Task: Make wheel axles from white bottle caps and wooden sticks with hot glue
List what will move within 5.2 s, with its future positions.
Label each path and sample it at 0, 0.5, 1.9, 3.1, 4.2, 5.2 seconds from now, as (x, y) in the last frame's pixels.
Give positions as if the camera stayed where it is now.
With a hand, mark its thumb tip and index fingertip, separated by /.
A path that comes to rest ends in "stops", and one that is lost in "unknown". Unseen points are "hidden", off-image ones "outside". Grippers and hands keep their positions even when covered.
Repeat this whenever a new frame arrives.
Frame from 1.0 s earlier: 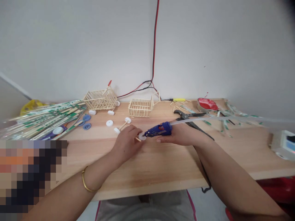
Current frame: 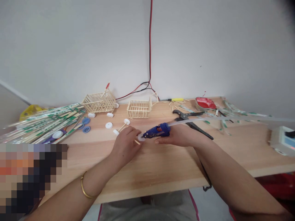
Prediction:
white bottle cap: (141, 138) (141, 138) (138, 135) (138, 135) stops
left hand: (139, 140)/(142, 136) (139, 140)/(141, 135) (137, 137)/(138, 134) (136, 136)/(138, 133) (136, 136)/(137, 133) (134, 136)/(136, 131)
right hand: (156, 141)/(154, 135) (155, 142)/(156, 138) (156, 142)/(160, 138) (155, 142)/(159, 138) (154, 143)/(160, 138) (157, 141)/(161, 136)

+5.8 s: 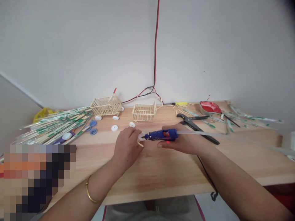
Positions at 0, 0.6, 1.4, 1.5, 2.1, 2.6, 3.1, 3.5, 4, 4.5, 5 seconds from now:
blue hot glue gun: (164, 134) (163, 133) (167, 128) (172, 127) (170, 127) (174, 126) stops
short wooden stick: (141, 144) (141, 145) (139, 143) (139, 142) (135, 139) (145, 134) (147, 134) (145, 136) (145, 136) (146, 136) (142, 131)
left hand: (140, 139)/(141, 134) (140, 139)/(141, 134) (139, 138)/(140, 135) (139, 138)/(139, 136) (138, 138)/(137, 136) (144, 142)/(143, 141) (141, 140)/(143, 135) stops
right hand: (159, 145)/(167, 142) (158, 143)/(164, 141) (162, 139)/(168, 135) (169, 140)/(174, 133) (175, 136)/(176, 127) (143, 137)/(142, 137) (150, 132)/(148, 132) (147, 134)/(146, 135) (147, 135)/(145, 135) (146, 136)/(146, 137) (151, 130)/(148, 129)

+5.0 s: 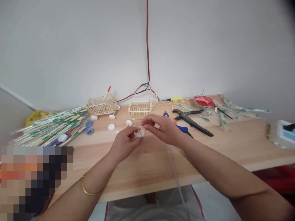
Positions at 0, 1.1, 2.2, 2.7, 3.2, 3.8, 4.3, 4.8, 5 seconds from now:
white bottle cap: (141, 133) (138, 132) (142, 142) stops
short wooden stick: (139, 128) (134, 124) (142, 138) stops
white bottle cap: (111, 127) (111, 127) (111, 127) (111, 127) (111, 127) (111, 127) (111, 127) (112, 121) (113, 118)
left hand: (140, 138)/(140, 133) (136, 133)/(140, 132) (143, 144)/(140, 142) (143, 143)/(139, 144) (142, 145)/(139, 143) (137, 154)/(139, 131) (108, 118)/(106, 126) unknown
right hand: (146, 126)/(143, 126) (146, 138)/(140, 129) (147, 141)/(141, 139) (144, 140)/(142, 142) (147, 140)/(145, 142) (151, 137)/(144, 134) (160, 120)/(159, 119) (175, 132)/(175, 127) (179, 130)/(178, 128)

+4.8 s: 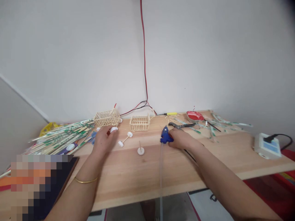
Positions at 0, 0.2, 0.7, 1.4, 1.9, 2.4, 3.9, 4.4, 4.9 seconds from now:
blue hot glue gun: (166, 136) (170, 134) (161, 118) (148, 133) (160, 126) (158, 124) (179, 121) (173, 120) (160, 132)
white bottle cap: (117, 131) (118, 129) (129, 127) (129, 134) (129, 134) (127, 132) (137, 129) (132, 120) (135, 132)
small wooden stick basket without wheels: (140, 123) (140, 123) (140, 123) (140, 123) (140, 123) (136, 125) (142, 129) (138, 119) (136, 120)
right hand: (171, 143)/(171, 138) (174, 141)/(173, 139) (163, 124)/(157, 130) (151, 143)/(148, 145) (159, 132)/(164, 131) (157, 130)/(157, 132) (175, 127)/(179, 132) (171, 125)/(169, 131) (160, 138)/(158, 144)

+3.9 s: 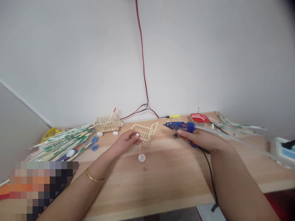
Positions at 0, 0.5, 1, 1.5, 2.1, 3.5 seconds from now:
blue hot glue gun: (182, 126) (174, 125) (162, 140) (159, 143) (158, 142) (163, 138)
white bottle cap: (137, 135) (131, 125) (134, 140) (134, 141) (134, 141) (138, 143)
small wooden stick basket without wheels: (143, 134) (138, 124) stops
left hand: (141, 136)/(141, 136) (135, 124)/(135, 124) (131, 137)/(137, 135) (131, 139)/(138, 137) (131, 139)/(138, 137) (138, 148)/(138, 135)
right hand: (178, 132)/(183, 138) (173, 131)/(171, 137) (161, 146)/(160, 152) (156, 149)/(158, 154) (154, 147)/(154, 150) (155, 140)/(153, 138)

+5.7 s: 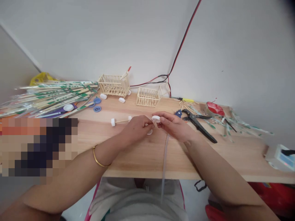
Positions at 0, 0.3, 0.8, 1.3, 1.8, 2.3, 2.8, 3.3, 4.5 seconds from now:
right hand: (160, 119)/(152, 115) (159, 122)/(155, 114) (160, 124)/(155, 118) (159, 124)/(156, 118) (158, 125)/(156, 119) (158, 124)/(155, 118) (159, 125)/(155, 119) (160, 124)/(156, 118) (158, 126)/(154, 119)

